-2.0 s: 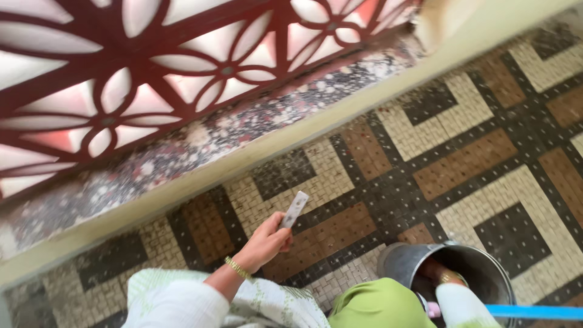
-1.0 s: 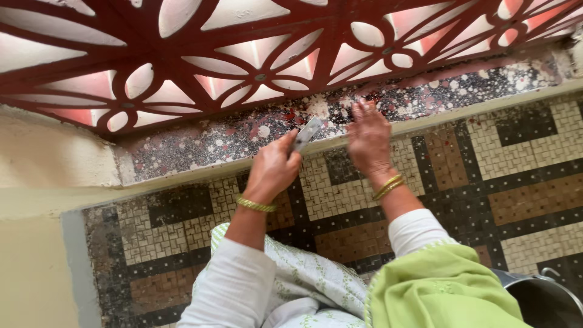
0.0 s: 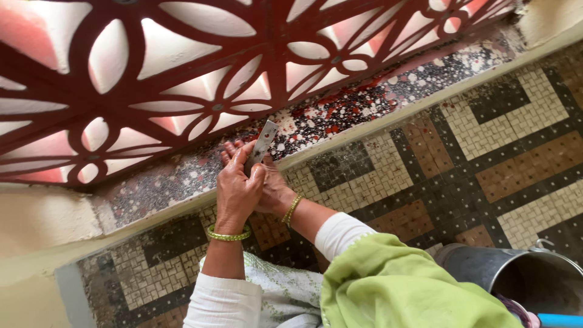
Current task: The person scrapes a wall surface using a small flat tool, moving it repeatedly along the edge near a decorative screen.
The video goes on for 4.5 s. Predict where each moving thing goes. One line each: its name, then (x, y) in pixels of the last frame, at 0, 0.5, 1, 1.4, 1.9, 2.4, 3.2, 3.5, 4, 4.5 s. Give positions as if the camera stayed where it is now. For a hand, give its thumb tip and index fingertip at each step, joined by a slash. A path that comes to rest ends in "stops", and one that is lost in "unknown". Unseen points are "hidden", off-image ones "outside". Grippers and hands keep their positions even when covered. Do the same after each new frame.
small flat metal scraper: (262, 144) (275, 145) (300, 132) (329, 126) (335, 121) (324, 118) (317, 122) (327, 122) (287, 202) (250, 183)
left hand: (258, 165)/(256, 138) (269, 163)/(269, 140) (302, 142)/(295, 137) (321, 130)/(317, 125) (327, 126)/(325, 113) (318, 121)/(314, 114) (308, 128)/(306, 119) (319, 133)/(313, 115) (283, 211)/(281, 203) (242, 200)/(236, 189)
right hand: (245, 168)/(243, 146) (406, 102)/(428, 73) (560, 246)/(551, 256) (533, 250)/(518, 249) outside (376, 101)/(377, 96) (331, 135)/(334, 95) (376, 92)/(395, 61) (181, 223)/(182, 174) (227, 199)/(220, 162)

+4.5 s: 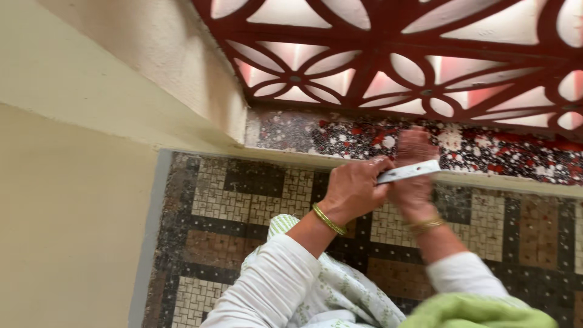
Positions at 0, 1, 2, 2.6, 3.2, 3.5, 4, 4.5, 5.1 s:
small flat metal scraper: (407, 171) (407, 170) (470, 187) (465, 168) (462, 163) (466, 180) (473, 181) (496, 206) (498, 202)
left hand: (389, 181)/(388, 168) (394, 179)/(390, 173) (423, 179)/(408, 138) (426, 179)/(411, 136) (425, 179)/(410, 137) (426, 177)/(411, 135) (425, 178)/(411, 136) (419, 180)/(407, 137) (419, 180)/(407, 137)
right hand: (357, 170)/(377, 136) (479, 194)/(520, 178) (462, 195)/(460, 180) (462, 173)/(462, 162) (462, 172)/(463, 164) (463, 187)/(463, 173) (472, 193)/(490, 166) (503, 211)/(494, 189) (499, 207)/(494, 196)

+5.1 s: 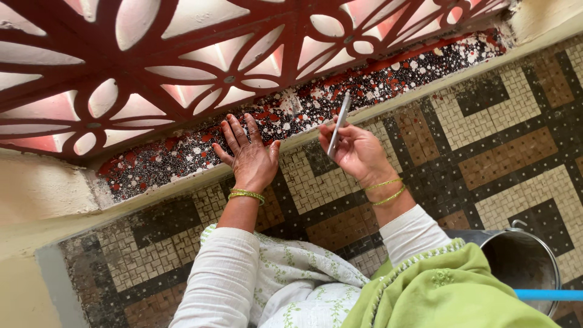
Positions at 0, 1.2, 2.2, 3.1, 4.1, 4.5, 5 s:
small flat metal scraper: (339, 124) (353, 130) (307, 140) (306, 119) (305, 119) (303, 120) (308, 106)
left hand: (278, 143)/(245, 114) (280, 143)/(248, 114) (291, 132)/(293, 127) (277, 137)/(267, 116) (277, 135)/(255, 108) stops
right hand: (342, 128)/(333, 121) (357, 131)/(347, 117) (308, 154)/(292, 132) (307, 121)/(303, 115) (309, 129)/(298, 116) (309, 132)/(297, 120) (314, 112)/(303, 99)

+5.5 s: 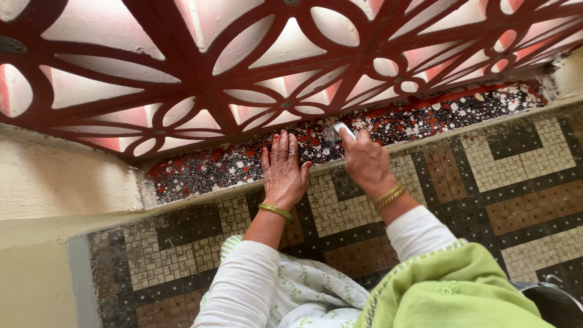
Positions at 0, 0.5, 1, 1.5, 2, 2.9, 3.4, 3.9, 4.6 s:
small flat metal scraper: (346, 133) (354, 145) (351, 153) (353, 159) (352, 153) (350, 138) (348, 146) (347, 145) (341, 134)
right hand: (346, 140)/(342, 129) (351, 148)/(347, 137) (353, 161)/(346, 145) (362, 171)/(350, 153) (354, 167)/(345, 150) (355, 148)/(347, 132) (351, 158)/(344, 143) (350, 151)/(343, 136) (346, 141)/(338, 127)

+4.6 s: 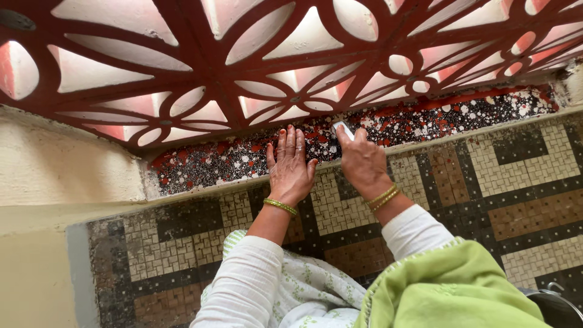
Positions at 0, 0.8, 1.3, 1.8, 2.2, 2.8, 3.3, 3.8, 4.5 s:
small flat metal scraper: (345, 133) (340, 134) (333, 137) (336, 141) (336, 134) (337, 161) (337, 152) (332, 142) (328, 159)
right hand: (350, 140)/(342, 126) (344, 143)/(335, 126) (339, 146)/(326, 130) (341, 147)/(330, 130) (341, 143)/(331, 127) (341, 169)/(329, 153) (349, 166)/(333, 151) (341, 150)/(330, 137) (337, 169)/(321, 150)

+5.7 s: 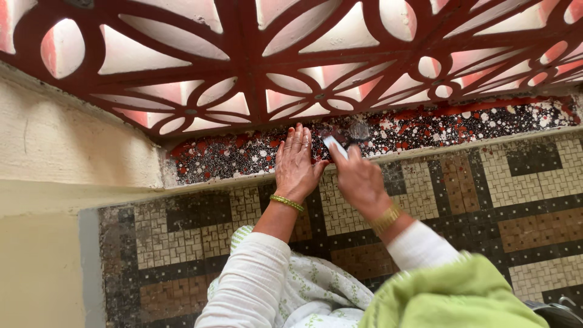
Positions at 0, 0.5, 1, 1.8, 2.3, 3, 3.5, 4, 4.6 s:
small flat metal scraper: (336, 149) (349, 163) (352, 159) (352, 156) (356, 154) (328, 151) (329, 165) (321, 161) (320, 137)
left hand: (329, 161)/(306, 125) (317, 155)/(307, 127) (311, 154)/(308, 126) (303, 155)/(308, 125) (301, 154)/(308, 126) (299, 155)/(307, 127) (303, 156)/(278, 128) stops
right hand: (343, 157)/(332, 140) (353, 170)/(343, 154) (352, 167)/(341, 158) (362, 156)/(342, 157) (366, 160)/(347, 156) (342, 166)/(321, 146) (337, 176)/(318, 156) (334, 177)/(315, 156) (331, 149)/(314, 133)

